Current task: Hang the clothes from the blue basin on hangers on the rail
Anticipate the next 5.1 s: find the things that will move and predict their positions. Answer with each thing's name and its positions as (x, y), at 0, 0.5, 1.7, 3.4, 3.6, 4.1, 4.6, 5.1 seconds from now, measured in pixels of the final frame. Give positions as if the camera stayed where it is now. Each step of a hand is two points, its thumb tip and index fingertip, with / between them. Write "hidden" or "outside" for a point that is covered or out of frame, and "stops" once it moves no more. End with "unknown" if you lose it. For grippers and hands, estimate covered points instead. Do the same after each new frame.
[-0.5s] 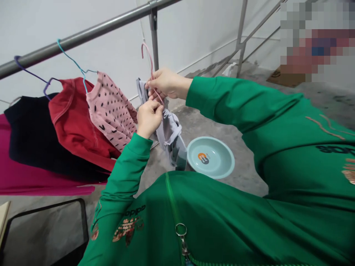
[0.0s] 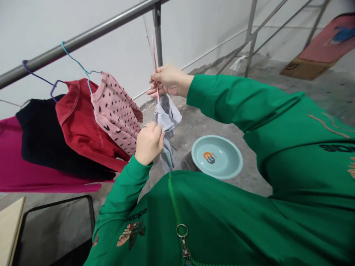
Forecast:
pink plastic hanger: (157, 87) (155, 91) (152, 91) (139, 90) (134, 93) (134, 69) (117, 56) (117, 66)
light gray garment: (167, 127) (164, 133) (166, 136) (154, 129) (151, 130) (153, 129) (149, 111) (143, 114)
left hand: (166, 134)/(162, 136) (158, 118)/(157, 119) (169, 123)/(161, 120) (140, 99)/(141, 101) (136, 98)/(137, 99) (139, 79)/(139, 78) (128, 103)/(126, 100) (133, 143)/(134, 144)
right hand: (152, 77)/(151, 80) (148, 80)/(148, 83) (146, 85)/(147, 90) (166, 137)/(166, 135) (156, 125)/(161, 128) (145, 108)/(149, 109) (134, 82)/(137, 82) (139, 91)/(142, 92)

